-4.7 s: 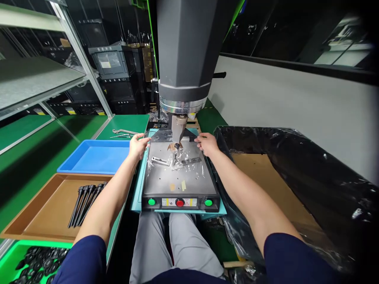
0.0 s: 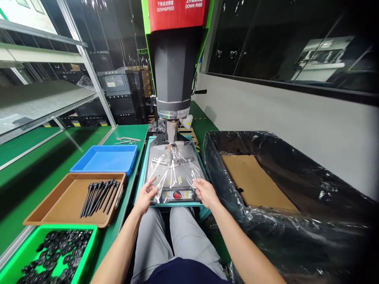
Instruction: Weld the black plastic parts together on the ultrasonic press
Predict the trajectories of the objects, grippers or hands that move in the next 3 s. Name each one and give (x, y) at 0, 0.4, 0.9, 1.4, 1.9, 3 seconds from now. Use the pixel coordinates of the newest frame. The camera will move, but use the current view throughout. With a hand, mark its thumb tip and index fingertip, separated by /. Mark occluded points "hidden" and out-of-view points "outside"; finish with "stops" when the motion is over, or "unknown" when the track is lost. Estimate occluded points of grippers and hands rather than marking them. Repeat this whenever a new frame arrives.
clear plastic film sheet: (175, 172) (178, 196) (180, 211) (178, 204) stops
black plastic rod with cap: (172, 153) (172, 153) (172, 153) (172, 153) (172, 153) (170, 182)
left hand: (158, 188)/(156, 177) (160, 219)/(158, 206) (162, 233)/(159, 222) (160, 235)/(156, 226) (152, 233)/(150, 226) (169, 195)/(171, 193)
right hand: (192, 182)/(195, 183) (198, 211)/(200, 212) (200, 226)/(200, 228) (194, 186)/(193, 181) (173, 146)/(172, 145) (169, 183)/(167, 185)

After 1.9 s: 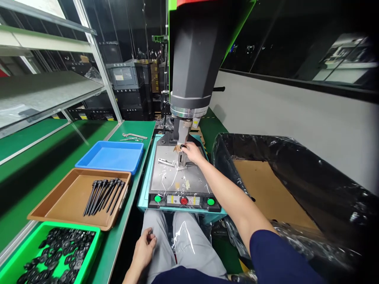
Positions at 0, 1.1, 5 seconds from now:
black plastic rod with cap: (181, 155) (180, 190) hidden
left hand: (156, 238)/(153, 229) (178, 204)/(180, 201) (162, 203)/(163, 200)
right hand: (182, 147)/(181, 146) (180, 192)/(176, 192) unknown

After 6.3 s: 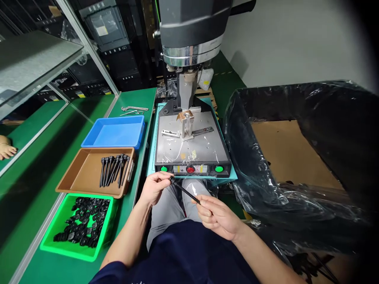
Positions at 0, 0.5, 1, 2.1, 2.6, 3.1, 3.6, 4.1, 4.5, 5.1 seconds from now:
clear plastic film sheet: (189, 177) (189, 177) (189, 177) (189, 177) (189, 177) (189, 177) (188, 173) (190, 171) (187, 152) (187, 117)
black plastic cap: (172, 179) (176, 172) (185, 144) (185, 115) stops
black plastic rod: (187, 192) (188, 188) (195, 156) (184, 125) stops
left hand: (170, 182)/(167, 178) (177, 181)/(176, 171) (190, 146)/(187, 140) (186, 114)/(186, 113) (186, 114)/(187, 114) (165, 115)/(165, 112) (165, 148)/(163, 150) (163, 149)/(162, 152) (155, 131)/(151, 134) (158, 96)/(154, 100)
right hand: (200, 201)/(194, 203) (200, 198)/(192, 198) (206, 168)/(202, 158) (210, 189)/(204, 180) (210, 181)/(204, 174) (222, 154)/(223, 151) (209, 145)/(207, 146) (211, 140)/(215, 139) (213, 118)/(213, 120) (215, 84)/(213, 83)

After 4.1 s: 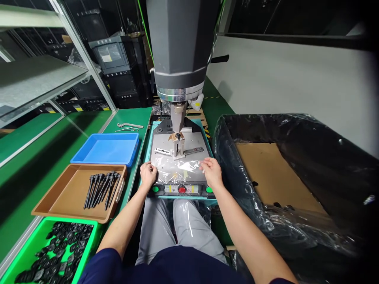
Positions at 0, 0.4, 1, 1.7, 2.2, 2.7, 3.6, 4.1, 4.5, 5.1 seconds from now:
clear plastic film sheet: (181, 192) (179, 172) (178, 138) (180, 139) (179, 143) (179, 148) (179, 148) (179, 148) (179, 148) (179, 159)
left hand: (155, 168)/(154, 170) (148, 150)/(145, 153) (153, 118)/(149, 121) (159, 119)/(156, 123) (160, 121)/(157, 125) unknown
right hand: (201, 162)/(204, 160) (201, 141)/(203, 143) (203, 111)/(201, 110) (198, 116)/(198, 116) (198, 119)/(200, 121) (217, 173)/(220, 168) (211, 190)/(218, 183) (214, 183)/(220, 178) (198, 163)/(204, 156) (201, 167)/(203, 168)

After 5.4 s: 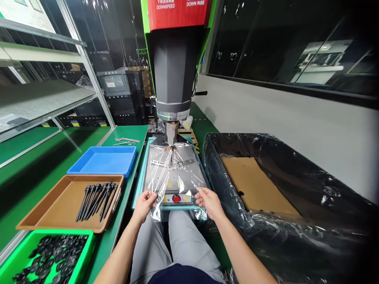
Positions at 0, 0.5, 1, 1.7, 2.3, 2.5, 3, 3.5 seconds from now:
clear plastic film sheet: (175, 177) (179, 214) (179, 214) (177, 208) stops
black plastic cap: (172, 148) (172, 148) (172, 148) (173, 148) (175, 170) (173, 177) (169, 178) (161, 185)
black plastic rod: (172, 156) (172, 156) (172, 156) (172, 158) (176, 174) (169, 181) (169, 196) (162, 201)
left hand: (157, 193)/(155, 198) (159, 231)/(157, 238) (159, 232)/(158, 236) (148, 231)/(146, 225) (158, 203)/(159, 197) (169, 191)/(168, 181) (171, 199)/(172, 202) (163, 206)/(162, 208)
right hand: (197, 188)/(196, 191) (204, 226)/(202, 227) (204, 221)/(207, 219) (172, 149)/(171, 146) (175, 174)/(173, 166) (173, 180)/(172, 173) (167, 186)/(165, 189) (156, 196)/(159, 193)

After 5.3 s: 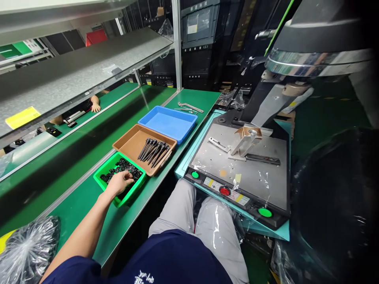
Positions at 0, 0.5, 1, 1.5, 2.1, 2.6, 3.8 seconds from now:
black plastic cap: (131, 177) (167, 176) (200, 181) (197, 179) (201, 183) (202, 186) (249, 128)
black plastic rod: hidden hidden hidden (203, 203) (206, 206) (206, 206) (246, 144)
left hand: (133, 180)/(132, 179) (165, 174)/(163, 173) (200, 179)/(197, 177) (198, 180)/(193, 178) (202, 183)/(199, 181) (204, 191)/(201, 184) (259, 131)/(256, 127)

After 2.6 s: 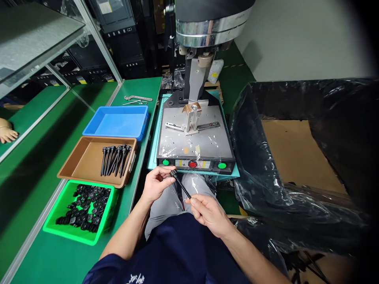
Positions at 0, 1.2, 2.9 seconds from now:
black plastic cap: (173, 173) (190, 106) (193, 107)
black plastic rod: (183, 188) (194, 120) (191, 119)
left hand: (174, 178)/(169, 174) (196, 107)/(193, 104) unknown
right hand: (190, 197)/(186, 205) (217, 179)/(214, 171) (213, 141)/(212, 142)

